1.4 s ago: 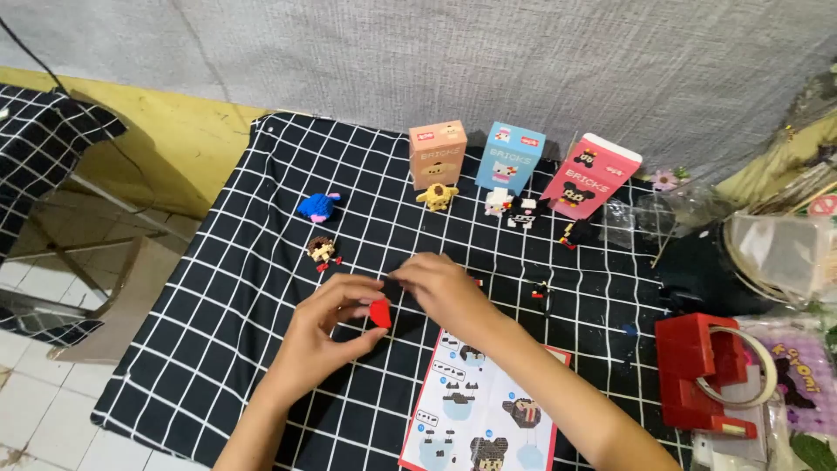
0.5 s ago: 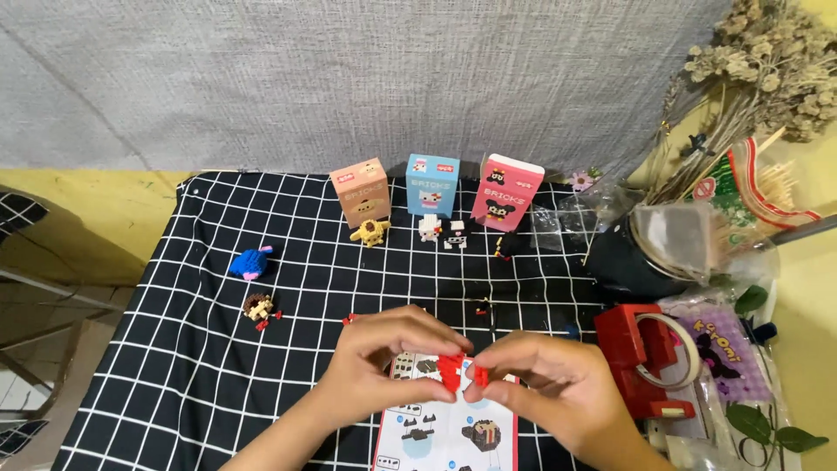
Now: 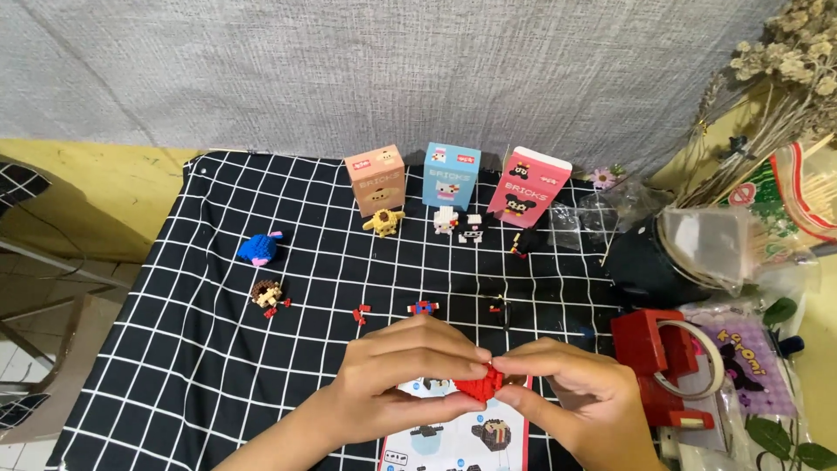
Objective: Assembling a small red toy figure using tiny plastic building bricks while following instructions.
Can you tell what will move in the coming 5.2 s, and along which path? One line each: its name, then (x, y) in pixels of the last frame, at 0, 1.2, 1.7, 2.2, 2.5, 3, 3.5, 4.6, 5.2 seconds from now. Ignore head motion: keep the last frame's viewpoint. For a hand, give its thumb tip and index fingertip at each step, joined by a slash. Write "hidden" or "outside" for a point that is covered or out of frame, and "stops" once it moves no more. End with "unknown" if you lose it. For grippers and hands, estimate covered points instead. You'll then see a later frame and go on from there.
red brick figure assembly: (479, 385) (490, 354) (472, 371) (472, 387) (473, 390) (471, 377) (475, 357) (460, 385) (465, 397)
left hand: (486, 410)/(482, 373) (464, 386)/(483, 361) (482, 400)/(486, 351) (474, 408)/(487, 375) (473, 411)/(486, 379) (481, 401)/(486, 371) (488, 385)/(485, 336) (396, 363)/(400, 343) (287, 324)/(286, 321)
right hand: (501, 398)/(497, 362) (487, 381)/(492, 344) (487, 393)/(492, 364) (490, 402)/(491, 379) (487, 405)/(491, 379) (490, 394)/(491, 369) (495, 370)/(493, 350) (464, 399)/(458, 374) (468, 415)/(465, 393)

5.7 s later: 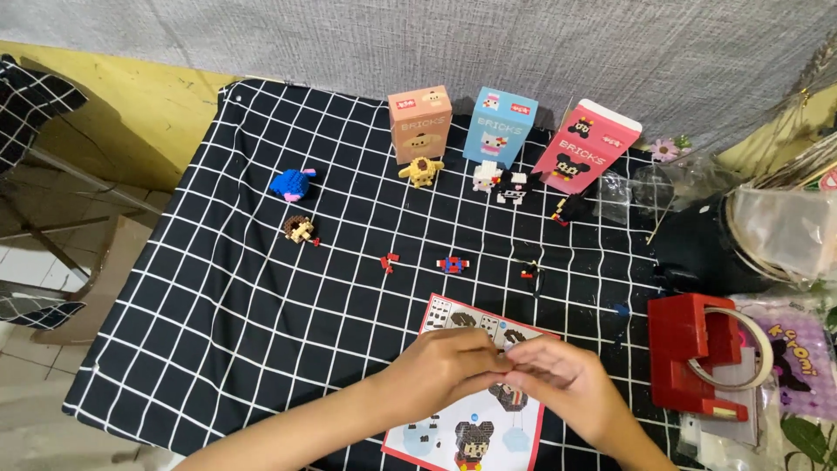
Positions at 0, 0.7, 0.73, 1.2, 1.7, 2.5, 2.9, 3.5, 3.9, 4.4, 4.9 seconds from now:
red brick figure assembly: (488, 355) (493, 354) (496, 354) (498, 348) (505, 369) (505, 371) (504, 362) (497, 341) (495, 329) (485, 336) (488, 365)
small red brick: hidden (531, 345) (532, 346) (540, 371) (531, 364) hidden hidden hidden hidden hidden hidden
left hand: (503, 381)/(512, 366) (497, 369)/(500, 346) (500, 372)/(502, 346) (497, 380)/(498, 343) (501, 380)/(517, 353) (505, 388)/(516, 355) (504, 379)/(515, 345) (495, 359)/(500, 321) (487, 349)/(489, 311) (483, 352)/(493, 327) (487, 379)/(495, 366)
right hand: (509, 384)/(503, 360) (541, 359)/(532, 343) (540, 360)/(532, 345) (542, 380)/(546, 373) (534, 380)/(532, 367) (521, 392)/(524, 364) (518, 379)/(523, 356) (508, 364)/(499, 321) (500, 350)/(501, 308) (501, 342)/(496, 322) (500, 369)/(498, 357)

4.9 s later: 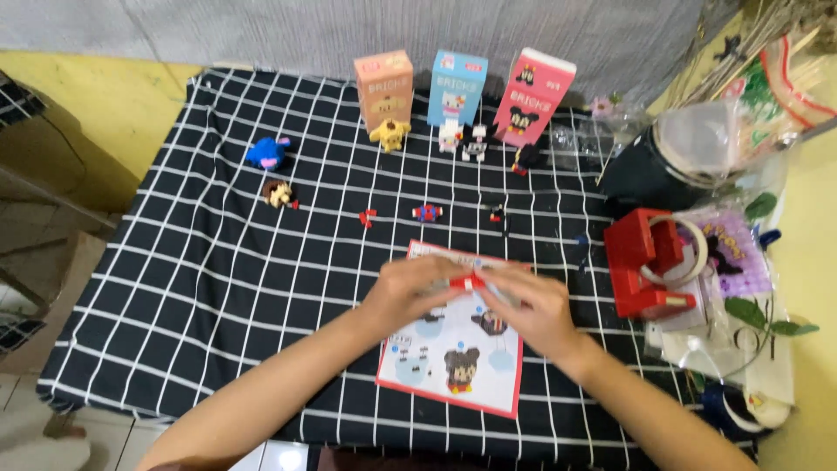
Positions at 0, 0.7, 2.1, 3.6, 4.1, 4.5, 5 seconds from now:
red brick figure assembly: (467, 281) (480, 299) (487, 286) (469, 296) stops
small red brick: (294, 205) (294, 205) (294, 205) (294, 205) (371, 254) (442, 299) (441, 299)
left hand: (467, 290)/(473, 274) (468, 311)/(474, 292) (369, 224)/(371, 208) (293, 214)/(296, 192) (302, 210)/(299, 204) (443, 311)/(440, 296) (462, 302)/(477, 278)
right hand: (479, 290)/(475, 275) (487, 317)/(488, 288) (485, 302)/(487, 271) (472, 315)/(461, 294) (472, 316)/(467, 289) (477, 315)/(476, 279) (485, 316)/(480, 291)

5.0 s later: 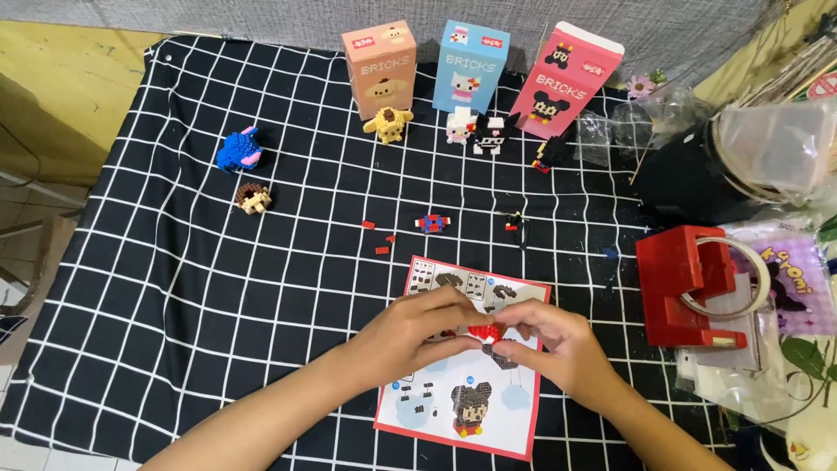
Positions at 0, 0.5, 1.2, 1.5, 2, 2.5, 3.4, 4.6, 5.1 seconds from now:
red brick figure assembly: (485, 331) (382, 225) (369, 219) (377, 216) (376, 225) (374, 236) (380, 278) (384, 303) (382, 310)
small red brick: (381, 251) hidden hidden hidden hidden (430, 234) hidden hidden hidden
left hand: (475, 349)/(493, 323) (391, 238)/(377, 219) (376, 229)/(356, 194) (389, 231)/(372, 193) (386, 235)/(373, 200) (385, 246)/(372, 211) (385, 281)/(378, 264) (376, 319)/(384, 311) (381, 320)/(376, 310)
right hand: (499, 351)/(493, 320) (498, 305)/(487, 292) (387, 258)/(379, 256) (392, 259)/(390, 257) (435, 230)/(421, 218) (428, 247)/(411, 228) (397, 275)/(399, 292) (401, 325)/(402, 312) (404, 332)/(398, 318)

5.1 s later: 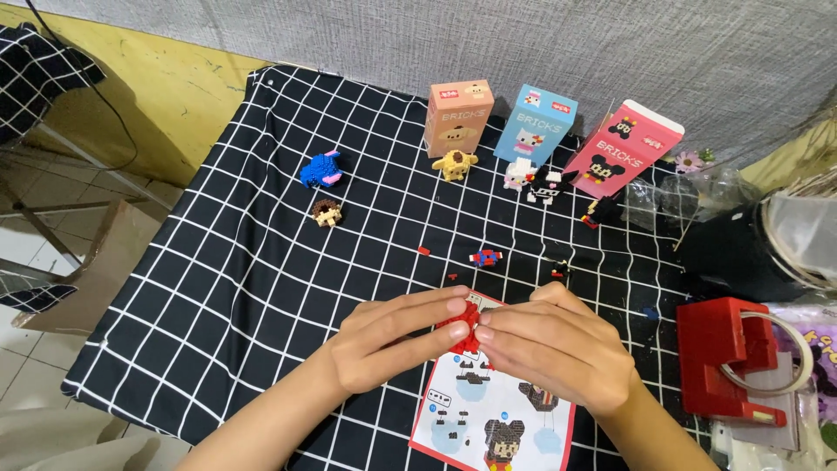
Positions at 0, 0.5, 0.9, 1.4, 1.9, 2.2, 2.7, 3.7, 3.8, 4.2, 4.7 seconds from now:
red brick figure assembly: (463, 327) (461, 328) (465, 330) (466, 327) (468, 295) (471, 289) (461, 281) (438, 245) (441, 248) (455, 265) (462, 274)
tiny red brick: (452, 276) (452, 276) (452, 276) (452, 276) hidden hidden hidden hidden hidden (497, 256) hidden
left hand: (458, 336)/(464, 325) (456, 341)/(464, 326) (460, 334)/(466, 317) (458, 331)/(470, 312) (474, 324)/(471, 277) (465, 310)/(473, 265) (452, 291)/(467, 249) (425, 236)/(441, 211) (429, 241)/(445, 216) (448, 262)/(466, 236) (461, 287)/(467, 254)
right hand: (476, 351)/(479, 337) (473, 345)/(478, 329) (472, 340)/(476, 330) (477, 334)/(480, 323) (485, 295)/(489, 286) (489, 297)/(490, 283) (500, 278)/(496, 274) (451, 288)/(443, 285) (450, 280)/(448, 270) (499, 267)/(487, 248) (487, 282)/(476, 278)

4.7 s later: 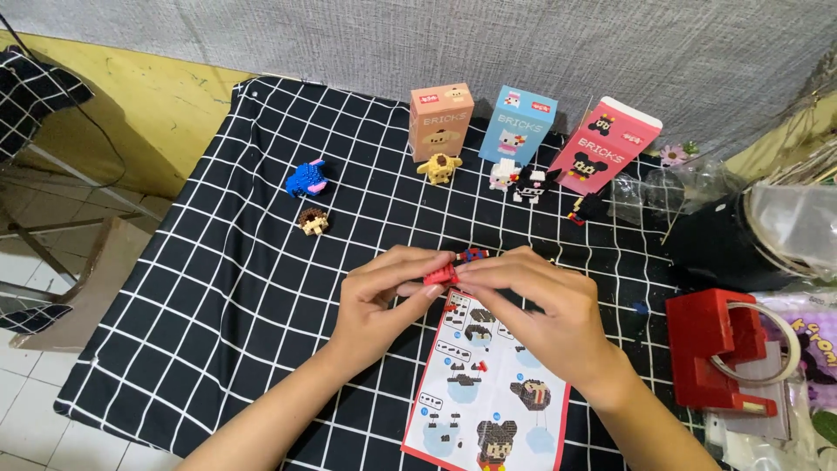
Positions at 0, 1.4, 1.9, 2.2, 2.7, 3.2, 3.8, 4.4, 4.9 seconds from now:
red brick figure assembly: (442, 276) (439, 290) (438, 295) (438, 294) (438, 300) (442, 318) (441, 340) (438, 340) (435, 328)
left hand: (443, 289)/(448, 256) (448, 306)/(448, 282) (444, 312)/(443, 293) (441, 309)/(441, 291) (440, 318)/(442, 296) (439, 340)/(445, 324) (438, 354)/(435, 344) (437, 352)/(434, 342) (430, 336)/(435, 325)
right hand: (466, 284)/(454, 279) (459, 294)/(455, 300) (452, 309)/(455, 300) (453, 308)/(457, 299) (454, 311)/(457, 302) (452, 332)/(461, 321) (454, 350)/(457, 340) (460, 357)/(459, 346) (455, 357)/(454, 343)

